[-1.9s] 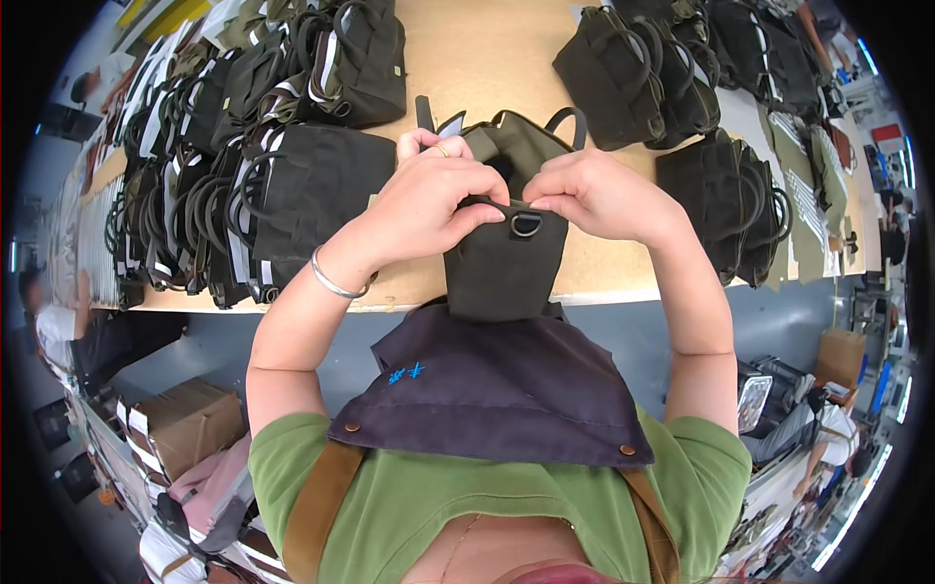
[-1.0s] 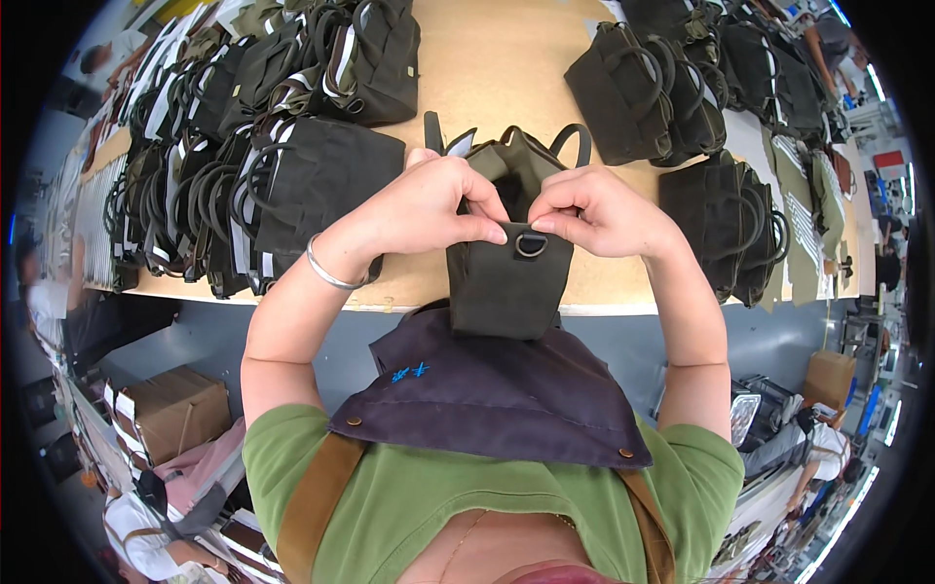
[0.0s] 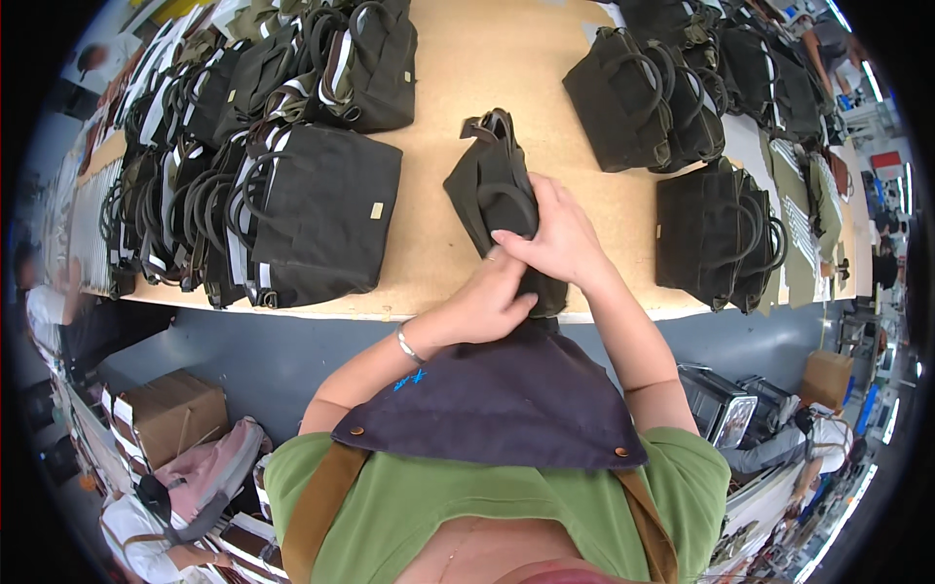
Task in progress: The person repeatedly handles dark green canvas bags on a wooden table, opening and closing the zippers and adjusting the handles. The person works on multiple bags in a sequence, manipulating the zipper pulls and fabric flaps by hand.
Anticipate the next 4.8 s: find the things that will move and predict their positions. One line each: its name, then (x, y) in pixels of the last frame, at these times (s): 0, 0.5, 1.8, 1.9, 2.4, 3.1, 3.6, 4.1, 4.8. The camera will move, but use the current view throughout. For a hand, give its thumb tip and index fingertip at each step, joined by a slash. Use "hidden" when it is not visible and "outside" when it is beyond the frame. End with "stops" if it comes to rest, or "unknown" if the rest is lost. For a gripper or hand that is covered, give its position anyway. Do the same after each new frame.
dark green canvas bag: (500, 204) (503, 206) (509, 204) (509, 206) (503, 199) (490, 228) (483, 235) (488, 237) (486, 227)
left hand: (531, 283)/(544, 247) (435, 172)/(444, 170) (485, 208)/(471, 200) (477, 184)/(464, 181) (508, 280)/(516, 261) (488, 240)/(491, 227) (482, 234)/(473, 226) (487, 236)/(480, 227) (494, 236)/(486, 230)
right hand: (504, 234)/(529, 177) (613, 206)/(578, 194) (548, 235)/(541, 226) (543, 233)/(538, 225) (523, 223)/(527, 222) (512, 205)/(503, 199) (501, 202)/(487, 203) (508, 207)/(491, 208) (520, 206)/(506, 211)

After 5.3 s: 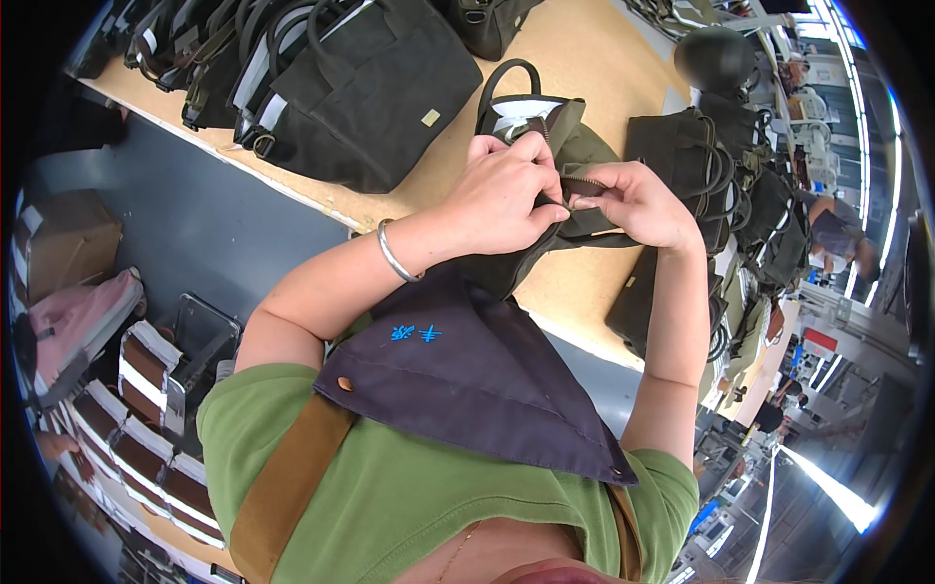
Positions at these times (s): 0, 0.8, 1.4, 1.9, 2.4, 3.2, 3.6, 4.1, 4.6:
left hand: (557, 218)/(547, 207) (560, 224)/(553, 206) (556, 228)/(559, 206) (562, 190)/(563, 181) (573, 190)/(576, 189) (569, 190)/(574, 188) (568, 204)/(571, 194) (583, 230)/(582, 216) (507, 139)/(533, 131)
right hand: (583, 204)/(565, 194) (586, 202)/(575, 208) (586, 228)/(578, 211) (589, 214)/(608, 190) (594, 209)/(604, 206) (594, 210)/(604, 205) (592, 208)/(603, 198) (609, 220)/(630, 200) (598, 235)/(616, 198)

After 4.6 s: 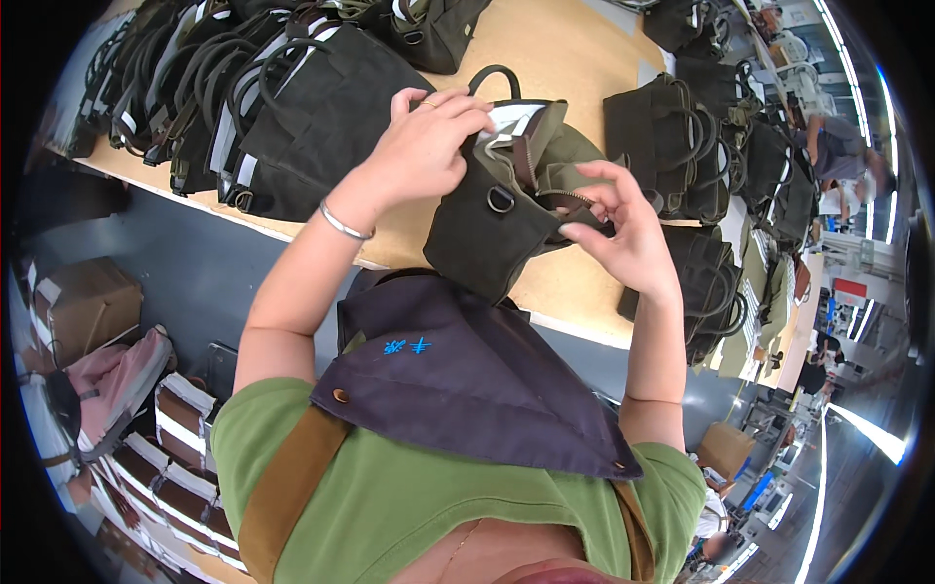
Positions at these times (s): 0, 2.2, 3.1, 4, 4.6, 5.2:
dark green canvas bag: (511, 204) (541, 242) (547, 235) stops
left hand: (463, 151)/(486, 137) (520, 223)/(524, 198) (529, 215)/(534, 195) (536, 211)/(536, 194) (546, 197)/(539, 186) (546, 202)/(539, 190)
right hand: (571, 226)/(581, 185) (552, 222)/(548, 210) (561, 233)/(551, 224) (574, 208)/(568, 198) stops

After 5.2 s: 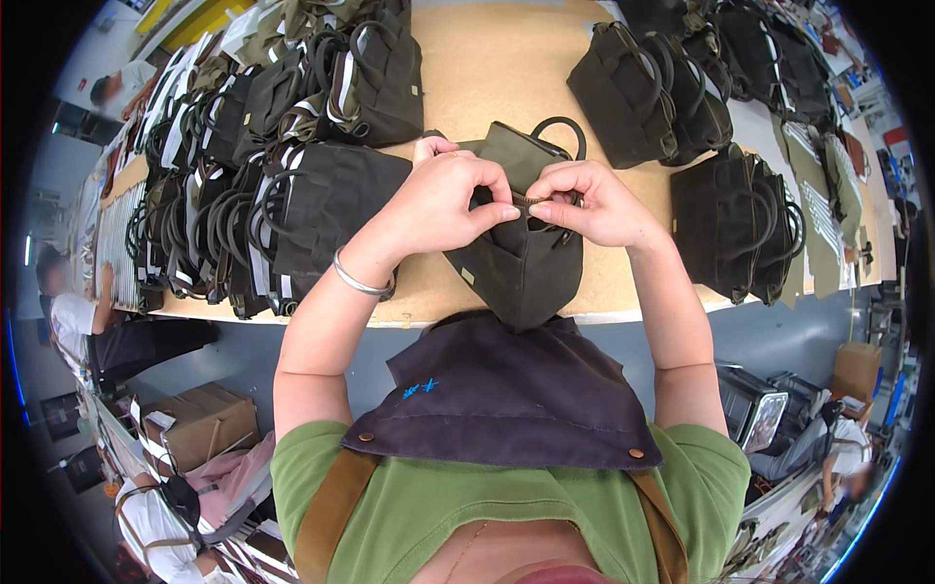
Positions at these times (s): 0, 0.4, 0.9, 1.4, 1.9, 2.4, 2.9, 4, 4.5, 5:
dark green canvas bag: (520, 241) (523, 237) (521, 240) (492, 248) (493, 248) (486, 245) (503, 208) (535, 232) (515, 237) (531, 226)
left hand: (508, 217)/(495, 210) (509, 210)/(505, 202) (500, 213)/(499, 204) (482, 238)/(495, 216) (489, 242)/(496, 226) (481, 237)/(484, 227) (490, 277)/(496, 268) (459, 235)/(455, 221) (456, 259)/(464, 280) (445, 255)/(449, 285)
right hand: (533, 214)/(526, 209) (533, 219)/(531, 210) (516, 244)/(525, 219) (529, 249)/(525, 227) (527, 231)/(518, 229) (527, 235)/(520, 234) (533, 275)/(531, 268) (490, 249)/(490, 251) (476, 259)/(468, 254) (483, 257)/(477, 254)

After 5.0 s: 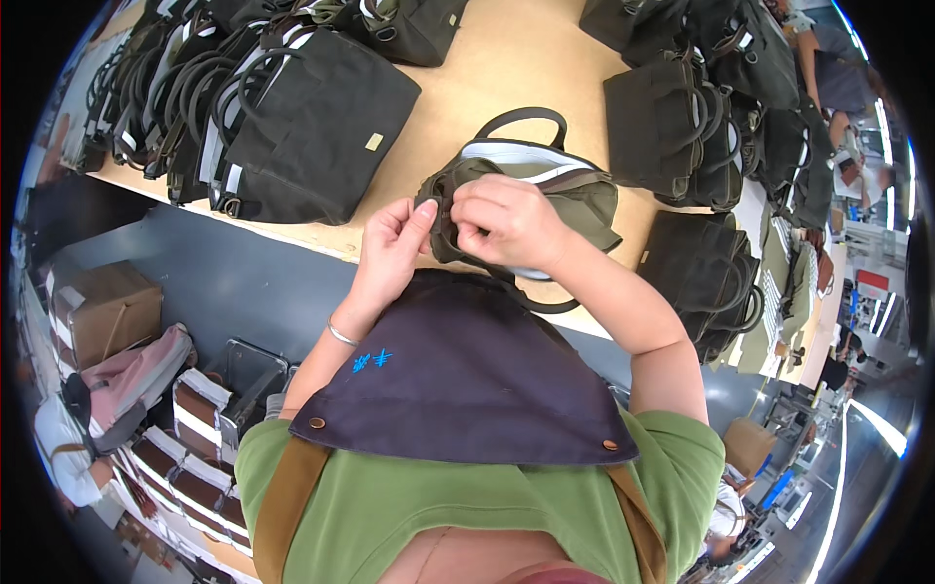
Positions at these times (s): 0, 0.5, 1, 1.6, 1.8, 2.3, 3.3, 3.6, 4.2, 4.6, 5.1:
dark green canvas bag: (533, 207) (502, 197) (501, 192) (504, 191) (524, 205) (506, 196) (543, 193) (638, 289) (644, 258) (657, 236) (650, 252)
dark green canvas bag: (424, 25) (424, 25) (424, 25) (424, 25) (424, 25) (424, 25) (424, 25) (424, 25) (424, 25) (439, 3) (521, 105)
dark green canvas bag: hidden hidden hidden hidden hidden hidden hidden hidden hidden outside (525, 35)
left hand: (429, 201)/(420, 235) (375, 154)/(361, 187) (395, 143)/(378, 162) (399, 126)/(396, 115) (528, 202)/(545, 190) (585, 244)/(585, 240) (475, 186)/(470, 146) (448, 187)/(453, 163) outside outside (518, 70)/(543, 44)
right hand: (469, 218)/(465, 214) (620, 242)/(621, 235) (601, 247)/(598, 247) (606, 255)/(602, 258) (596, 256)/(595, 257) (575, 252)/(580, 241) (575, 209)/(580, 164) (686, 291)/(696, 276) (695, 261)/(725, 263) (640, 240)/(650, 229) (514, 109)/(537, 98)

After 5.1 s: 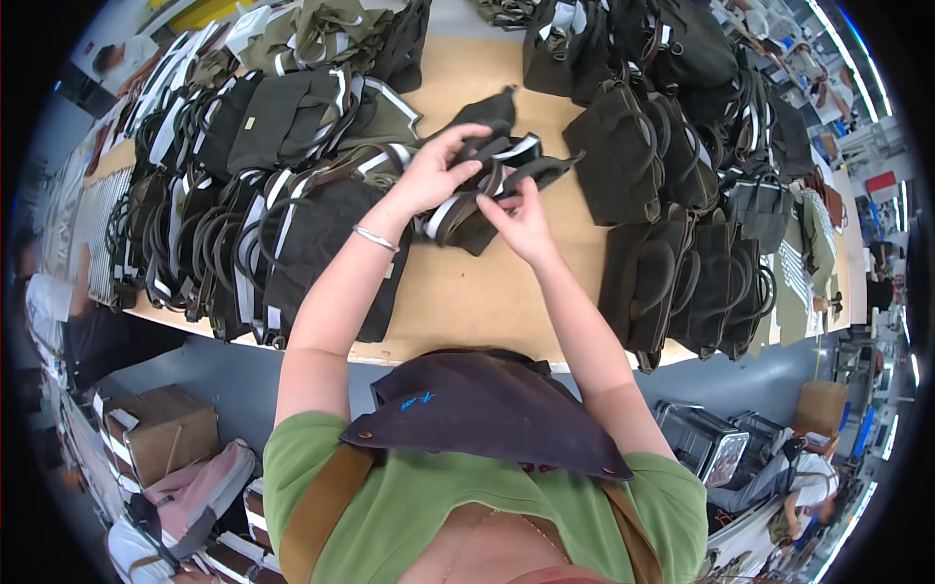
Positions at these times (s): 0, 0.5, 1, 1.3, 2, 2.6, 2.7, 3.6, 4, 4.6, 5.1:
dark green canvas bag: (489, 193) (512, 242) (521, 270) (521, 271) (524, 260) (519, 264) (517, 260) (508, 305) (520, 300) (518, 309) (521, 311)
dark green canvas bag: (470, 128) (394, 138) (419, 162) stops
left hand: (474, 165)/(487, 133) (371, 110)/(375, 98) (502, 351)/(503, 328) (489, 290)/(490, 281) (534, 347)/(527, 322) (480, 271)/(480, 267) (478, 272)/(478, 268) (515, 304)/(520, 293) (514, 297)/(506, 281) (531, 297)/(518, 287) (535, 299)/(517, 292)
right hand: (484, 200)/(502, 180) (595, 240)/(580, 262) (609, 264)/(594, 277) (609, 277)/(616, 255) (546, 305)/(515, 280) (535, 272)/(520, 255) (533, 264)/(522, 253) (524, 258)/(527, 254) (536, 265)/(535, 260) (560, 272)/(542, 278) (562, 277)/(541, 281)

